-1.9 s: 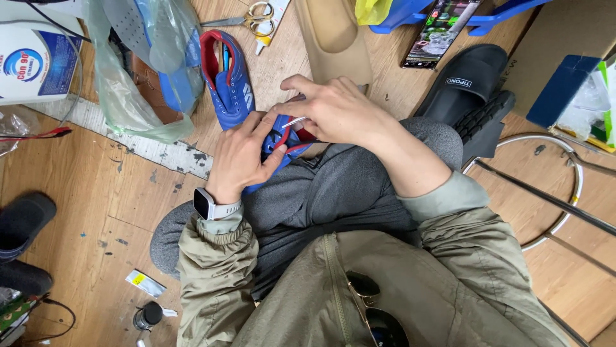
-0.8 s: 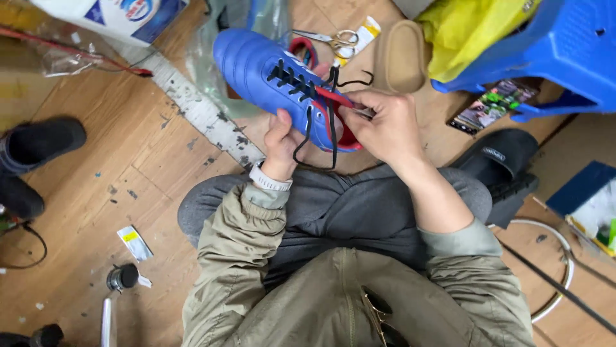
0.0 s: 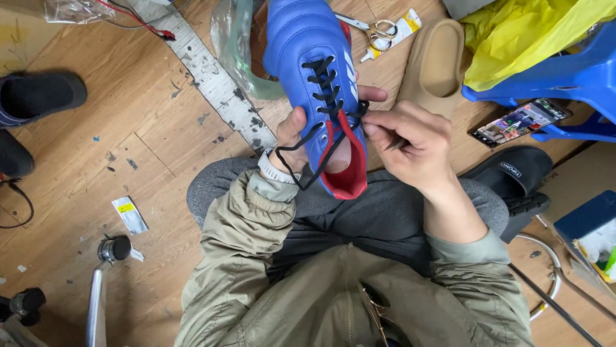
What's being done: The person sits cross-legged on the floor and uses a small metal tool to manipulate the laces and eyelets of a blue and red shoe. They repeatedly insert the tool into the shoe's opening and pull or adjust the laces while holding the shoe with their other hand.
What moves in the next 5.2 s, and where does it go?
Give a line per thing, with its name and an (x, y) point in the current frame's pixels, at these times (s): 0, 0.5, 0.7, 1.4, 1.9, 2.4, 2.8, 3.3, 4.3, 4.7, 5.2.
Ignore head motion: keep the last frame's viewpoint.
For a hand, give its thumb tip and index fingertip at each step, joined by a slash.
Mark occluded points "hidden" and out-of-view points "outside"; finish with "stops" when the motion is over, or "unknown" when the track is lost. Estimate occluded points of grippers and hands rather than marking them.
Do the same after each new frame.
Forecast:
blue and red shoe with black laces: (320, 89) (311, 90) (311, 90) (308, 88) (306, 91) (311, 90) stops
small metal tweezers: (397, 143) (397, 138) (393, 148) (375, 133) (364, 142) (368, 148) (370, 137) stops
left hand: (288, 111)/(354, 67) (314, 125)/(344, 64) (318, 127)/(342, 66) (325, 126)/(336, 59) (317, 133)/(337, 61) (322, 131)/(343, 63) (315, 123)/(337, 61) (318, 119)/(340, 68) (321, 123)/(340, 65) (315, 118)/(341, 64) (323, 123)/(341, 66)
right hand: (368, 120)/(362, 119) (402, 147)/(393, 111) (392, 160)/(397, 132) (383, 136)/(392, 127) (381, 147)/(374, 146) (383, 149)/(377, 151) (382, 137)/(382, 137) (395, 137)/(388, 135) (387, 141)/(380, 134) (392, 140)/(383, 137) (391, 138)/(380, 132)

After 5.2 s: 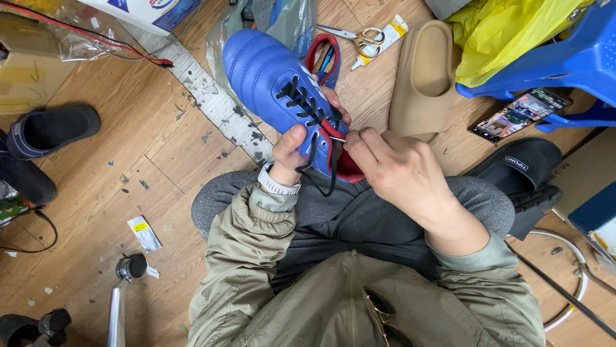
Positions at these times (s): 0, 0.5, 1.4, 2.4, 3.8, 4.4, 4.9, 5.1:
blue and red shoe with black laces: (289, 102) (287, 100) (288, 102) (287, 102) (299, 143) (286, 226) (292, 227) (286, 202)
small metal tweezers: (339, 140) (342, 139) (339, 138) (341, 138) (354, 202) (348, 280) (379, 313) (436, 276)
left hand: (300, 131)/(314, 77) (293, 127)/(313, 75) (295, 128)/(314, 77) (295, 128)/(314, 76) (300, 169)/(328, 129) (295, 255)/(315, 213) (309, 255)/(317, 209) (287, 231)/(314, 172)
right hand: (359, 140)/(350, 135) (361, 137)/(357, 138) (361, 140)/(351, 136) (356, 141)/(358, 138) (369, 201)/(374, 203) (374, 290)/(366, 271) (417, 327)/(408, 312) (456, 292)/(481, 300)

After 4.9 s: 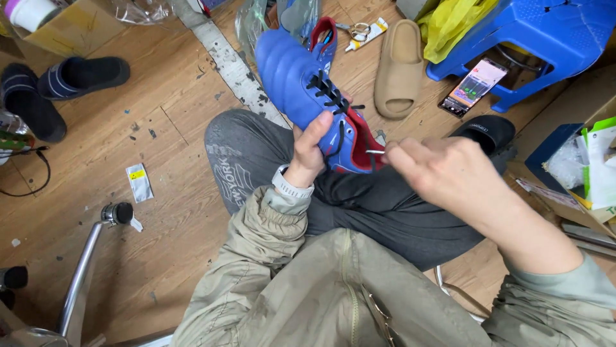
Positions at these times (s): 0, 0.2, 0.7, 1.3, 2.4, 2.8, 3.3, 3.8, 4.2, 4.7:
blue and red shoe with black laces: (316, 99) (308, 98) (349, 56) (374, 31) (378, 33) (370, 32) (373, 33) (372, 27) (374, 28) (365, 25)
small metal tweezers: (376, 151) (414, 123) (390, 74) (402, 68) (396, 60) (381, 61) (381, 59) (383, 54) (385, 58) (374, 79)
left hand: (327, 117)/(333, 91) (308, 115)/(329, 81) (345, 76)/(350, 62) (367, 65)/(358, 43) (360, 77)/(363, 59) (362, 76)/(362, 56) (367, 75)/(367, 54) (368, 65)/(374, 51) (366, 63)/(372, 48) (361, 65)/(362, 60)
right hand: (402, 152)/(396, 147) (427, 131)/(444, 134) (385, 90)/(384, 51) (394, 67)/(393, 50) (407, 72)/(406, 49) (397, 75)/(394, 46) (390, 72)/(396, 45) (390, 60)/(395, 45) (394, 65)/(390, 55) (389, 87)/(371, 87)

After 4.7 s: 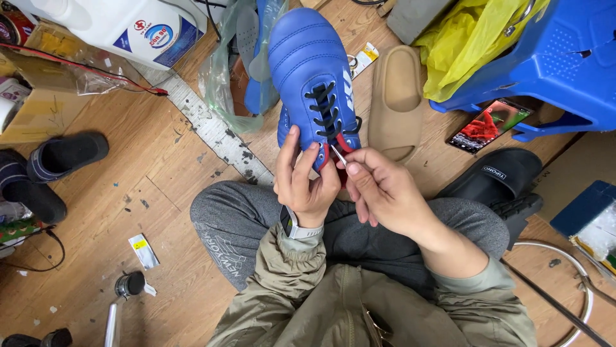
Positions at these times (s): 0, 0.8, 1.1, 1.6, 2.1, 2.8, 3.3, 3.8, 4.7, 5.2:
blue and red shoe with black laces: (316, 98) (317, 97) (320, 96) (325, 98) (325, 97) (323, 102) (338, 121) (334, 132) (337, 135) (344, 155)
small metal tweezers: (339, 155) (339, 144) (336, 146) (342, 151) (340, 147) (347, 155) (353, 158) (348, 156) (352, 160) (364, 165)
left hand: (320, 144)/(317, 144) (329, 143)/(325, 143) (322, 141)/(320, 137) (320, 143)/(318, 134) (323, 143)/(324, 135) (321, 144)/(317, 135) (321, 152)/(326, 132) (326, 163)/(330, 135) (328, 166)/(334, 140) (322, 172)/(335, 144)
right hand: (358, 167)/(339, 163) (345, 151)/(338, 166) (352, 154)/(339, 170) (355, 159)/(345, 175) (349, 153)/(343, 175) (355, 165)/(347, 163) (367, 162)/(370, 166) (363, 162)/(363, 151) (379, 168)/(367, 162) (384, 168)/(381, 164)

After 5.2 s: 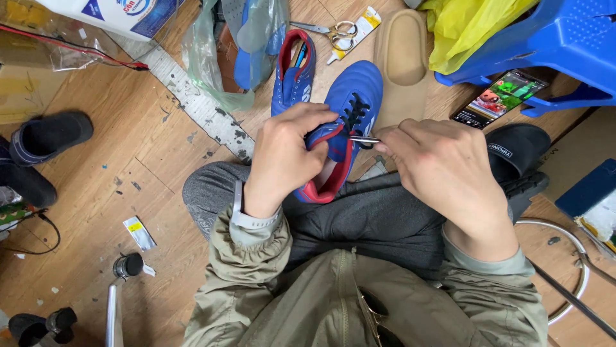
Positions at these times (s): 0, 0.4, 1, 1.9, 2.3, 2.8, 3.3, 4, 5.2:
blue and red shoe with black laces: (343, 128) (340, 134) (346, 132) (354, 138) (356, 138) (361, 132) (368, 128) (356, 124) (373, 131)
left hand: (318, 148)/(332, 116) (321, 146)/(337, 121) (325, 147)/(345, 122) (323, 154)/(347, 122) (329, 154)/(352, 125) (325, 150)/(351, 121) (335, 146)/(364, 125) (324, 141)/(351, 119) (341, 155)/(365, 127)
right hand: (388, 144)/(385, 139) (375, 142)/(384, 140) (371, 138)/(387, 142) (387, 154)/(388, 149) (382, 149)/(385, 147) (382, 148)/(387, 147) (371, 132)/(383, 143) (383, 131)/(400, 142) (386, 144)/(398, 145)

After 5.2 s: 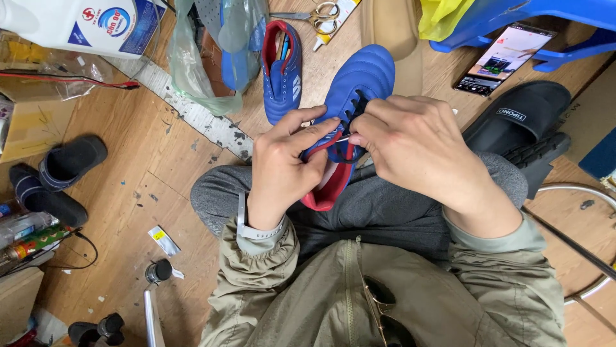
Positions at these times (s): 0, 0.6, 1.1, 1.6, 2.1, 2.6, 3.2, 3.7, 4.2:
blue and red shoe with black laces: (346, 123) (345, 121) (349, 120) (338, 113) (340, 108) (342, 115) (338, 131) (322, 145) (310, 136)
small metal tweezers: (344, 140) (340, 142) (341, 150) (347, 129) (343, 130) (331, 136) (326, 147) (325, 120) (334, 106)
left hand: (318, 153)/(336, 121) (318, 151)/(334, 118) (319, 145)/(337, 119) (314, 138)/(327, 110) (317, 130)/(337, 112) (308, 135)/(332, 116) (304, 144)/(326, 121) (301, 235)/(252, 125) (309, 193)/(271, 104)
right hand: (361, 135)/(373, 135) (357, 139)/(370, 139) (375, 146)/(367, 144) (371, 132)/(375, 129) (353, 122)/(366, 134) (339, 128)/(349, 136) (336, 136)/(350, 142) (335, 117)/(336, 129) (347, 105)/(340, 114)

